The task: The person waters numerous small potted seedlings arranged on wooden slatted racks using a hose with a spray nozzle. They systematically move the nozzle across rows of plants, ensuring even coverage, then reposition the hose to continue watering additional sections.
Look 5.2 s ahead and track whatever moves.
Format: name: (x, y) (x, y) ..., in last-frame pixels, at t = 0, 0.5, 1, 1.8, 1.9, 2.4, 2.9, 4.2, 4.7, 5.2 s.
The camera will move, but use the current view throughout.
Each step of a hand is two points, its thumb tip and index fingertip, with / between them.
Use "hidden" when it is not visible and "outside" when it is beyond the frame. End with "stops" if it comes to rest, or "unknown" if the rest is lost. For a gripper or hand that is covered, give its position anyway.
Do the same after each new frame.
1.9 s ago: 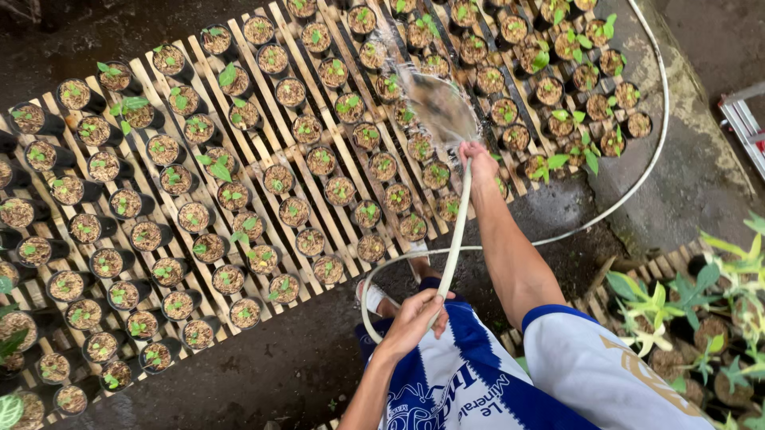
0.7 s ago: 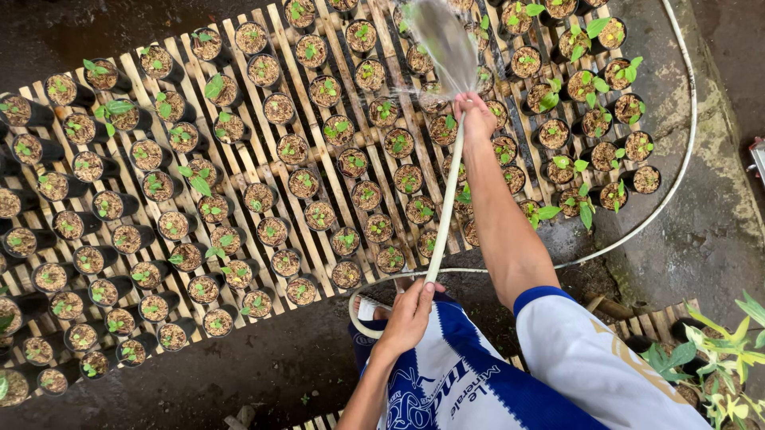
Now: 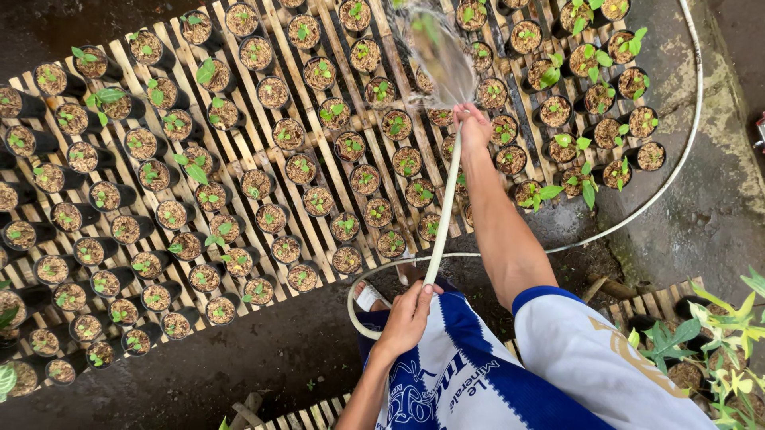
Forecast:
white garden hose: (448, 205) (445, 242) (449, 282) (454, 309) (450, 294) (435, 231) (450, 274) (409, 189) (396, 140) (408, 180)
left hand: (430, 286)/(439, 293) (426, 319)/(434, 325) (418, 358)/(425, 362) (421, 377)/(422, 383) (417, 365)/(421, 371) (409, 308)/(416, 314) (417, 336)/(421, 340) (392, 265)/(401, 271) (377, 220)/(392, 227) (390, 256)/(401, 262)
right hand: (461, 112)/(465, 102) (462, 149)/(467, 142) (473, 200)/(478, 195) (481, 236)/(483, 230) (475, 220)/(479, 214) (459, 132)/(463, 122) (477, 203)/(479, 197) (400, 97)/(401, 86) (388, 26)/(390, 11) (402, 78)/(403, 68)

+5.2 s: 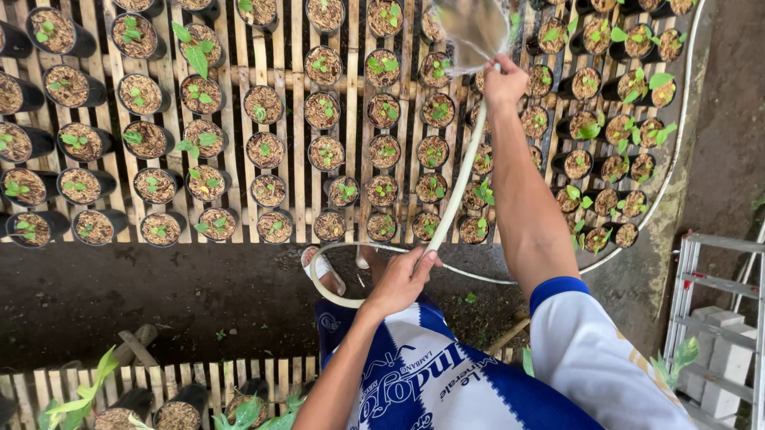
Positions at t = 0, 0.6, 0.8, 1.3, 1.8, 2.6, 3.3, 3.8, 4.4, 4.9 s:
white garden hose: (463, 179) (439, 242) (430, 264) (413, 320) (378, 314) (413, 203) (430, 148) (411, 210) (374, 295) (356, 320)
left hand: (435, 255)/(437, 264) (405, 320)/(405, 329) (392, 341)/(393, 351) (368, 383)/(366, 393) (342, 386)/(343, 398) (393, 291)/(400, 299) (402, 244)/(413, 254) (377, 303)/(386, 311) (328, 380)/(333, 389) (309, 389)/(311, 397)
right hand: (489, 69)/(492, 59) (462, 148)/(466, 143) (456, 176)/(463, 172) (443, 247)/(451, 244) (392, 229)/(398, 222) (414, 108)/(418, 98) (448, 21)/(456, 4) (425, 97)/(433, 87) (400, 205)/(407, 199) (385, 236)/(391, 231)

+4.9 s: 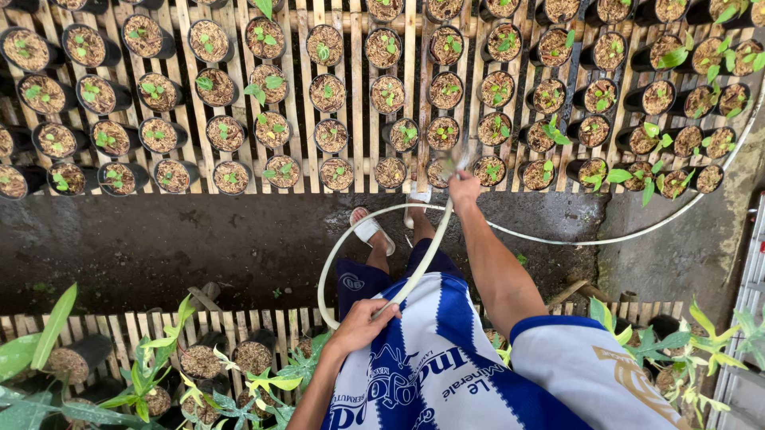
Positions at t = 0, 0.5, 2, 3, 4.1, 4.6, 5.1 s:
white garden hose: (430, 253) (471, 146) (458, 111) (418, 256) (458, 118) (453, 140) (420, 246)
left hand: (398, 307)/(398, 317) (441, 225)/(443, 236) (433, 204)/(439, 208) (390, 332)/(396, 333) (430, 209)/(436, 213) (434, 225)/(436, 226) (401, 316)/(410, 323)
right hand: (451, 176)/(456, 171) (480, 46)/(487, 37) outside (424, 163)/(427, 154) outside (449, 21)/(442, 11) (410, 159)/(411, 151)

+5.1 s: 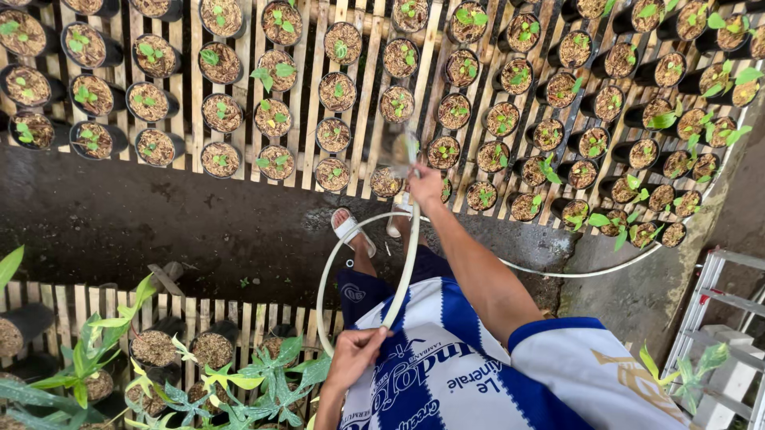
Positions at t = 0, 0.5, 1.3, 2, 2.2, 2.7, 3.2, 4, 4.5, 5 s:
white garden hose: (410, 260) (446, 178) (419, 236) (420, 264) (396, 279) (412, 241) (359, 261) (353, 276) (354, 279) (357, 239)
left hand: (384, 330)/(391, 337) (416, 254)/(421, 258) (389, 301)/(394, 305) (391, 318)/(387, 329) (373, 335)/(371, 344) (382, 302)/(378, 311) (339, 329)/(342, 343) (321, 347)/(326, 354) (318, 348)/(324, 352) (309, 319)/(317, 321)
right hand: (411, 171)/(412, 163) (460, 68)/(460, 54) (427, 144)/(425, 140) (430, 191)/(430, 184) (398, 203)/(400, 197) (427, 163)/(430, 156) (352, 170)/(355, 162) (349, 188)/(351, 178) (358, 190)/(362, 183) (373, 141)/(377, 132)

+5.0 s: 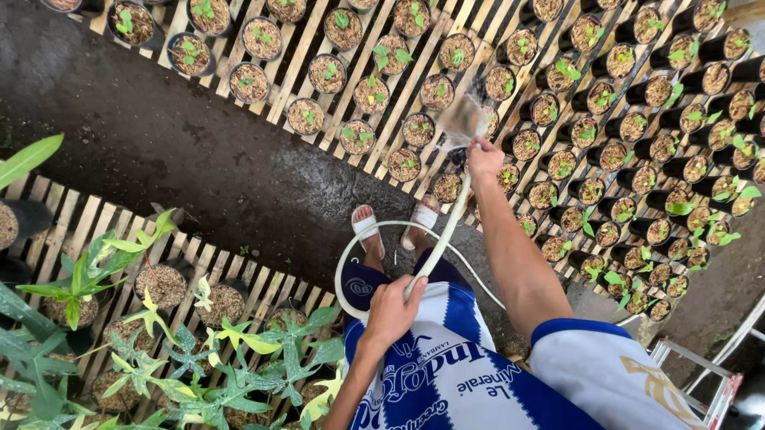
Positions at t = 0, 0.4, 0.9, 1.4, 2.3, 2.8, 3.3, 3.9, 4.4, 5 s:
white garden hose: (451, 225) (455, 206) (482, 179) (497, 166) (533, 112) (538, 106) (561, 91) (564, 88) (588, 71) (594, 67)
left hand: (424, 279)/(419, 286) (430, 268)/(427, 278) (471, 235)/(464, 249) (494, 217)/(484, 232) (527, 161)/(517, 177) (533, 152)/(521, 168) (549, 140)/(539, 153) (547, 141)/(539, 158) (568, 122)/(554, 142) (566, 126)/(554, 144)
right hand: (471, 144)/(474, 137) (475, 121)/(481, 116) (495, 94)/(500, 86) (504, 85)/(508, 79) (554, 20)/(560, 12) (560, 18)/(567, 12) outside outside outside outside

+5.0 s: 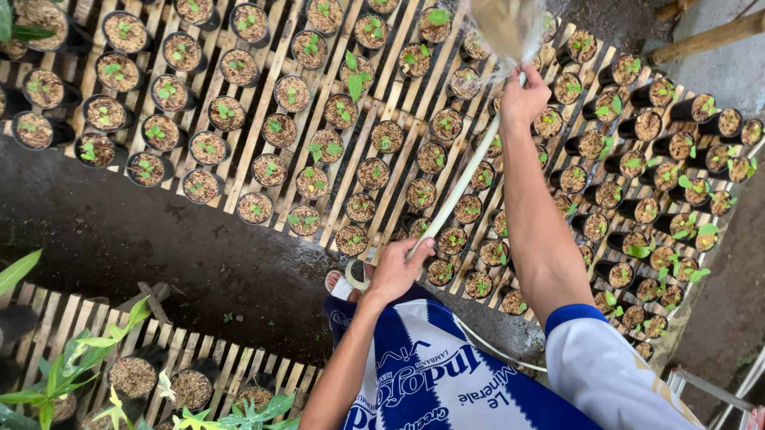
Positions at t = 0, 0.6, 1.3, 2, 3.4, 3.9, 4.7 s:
white garden hose: (466, 177) (446, 175) (436, 183) (420, 196) (386, 248) (379, 252) (355, 313)
left hand: (431, 244)/(432, 253) (412, 249)/(416, 257) (405, 257)/(409, 268) (392, 273)/(397, 281) (373, 324)/(379, 331) (366, 329)/(374, 336) (351, 390)/(362, 393)
right hand: (513, 71)/(521, 61) (488, 51)/(497, 39) (470, 60)/(476, 47) (444, 84)/(450, 73) (380, 148)/(383, 136) (368, 156)/(372, 145) (330, 228)/(330, 217)

